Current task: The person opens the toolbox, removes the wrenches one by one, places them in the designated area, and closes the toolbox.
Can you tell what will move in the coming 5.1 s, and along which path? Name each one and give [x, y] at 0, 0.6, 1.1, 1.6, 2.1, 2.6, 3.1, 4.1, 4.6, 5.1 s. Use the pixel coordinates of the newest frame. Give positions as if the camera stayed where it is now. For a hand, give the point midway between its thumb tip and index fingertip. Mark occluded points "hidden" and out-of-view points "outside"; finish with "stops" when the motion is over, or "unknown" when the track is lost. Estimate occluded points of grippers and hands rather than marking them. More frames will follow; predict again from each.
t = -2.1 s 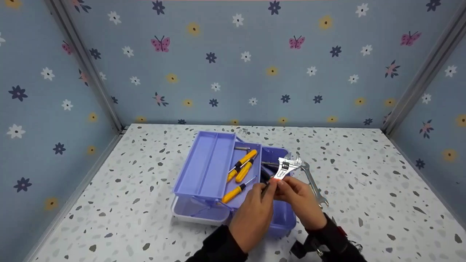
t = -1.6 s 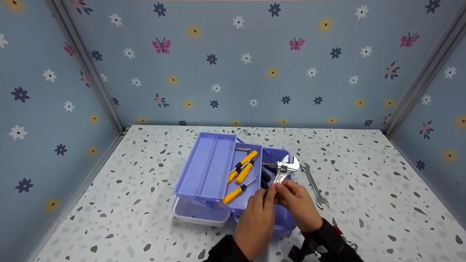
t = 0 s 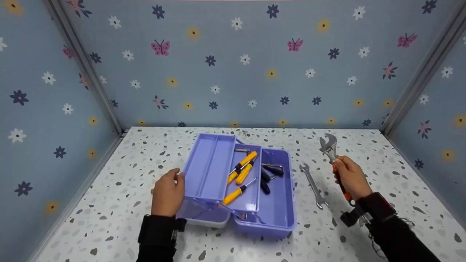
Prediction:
adjustable wrench with orange handle: [338, 170] [344, 179] [343, 183] [341, 185] [341, 185] stops
left hand: [176, 168] [179, 171] [179, 171] [179, 172] [179, 171] [179, 172] [179, 172] [177, 190] stops
right hand: [327, 159] [333, 170] [334, 177] [335, 183] [333, 184] [312, 155] [288, 170] [284, 177] stops

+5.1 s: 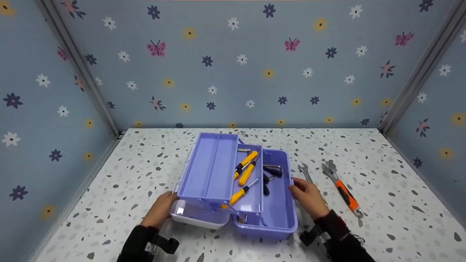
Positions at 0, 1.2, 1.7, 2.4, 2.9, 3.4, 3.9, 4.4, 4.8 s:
purple toolbox with white lid: [238, 186] [250, 181] [263, 181] [264, 185] stops
left hand: [176, 191] [202, 162] [242, 168] [283, 193] [288, 201] stops
right hand: [284, 178] [284, 178] [285, 177] [286, 176] [286, 176] [288, 176] [282, 185] [290, 184] [295, 176]

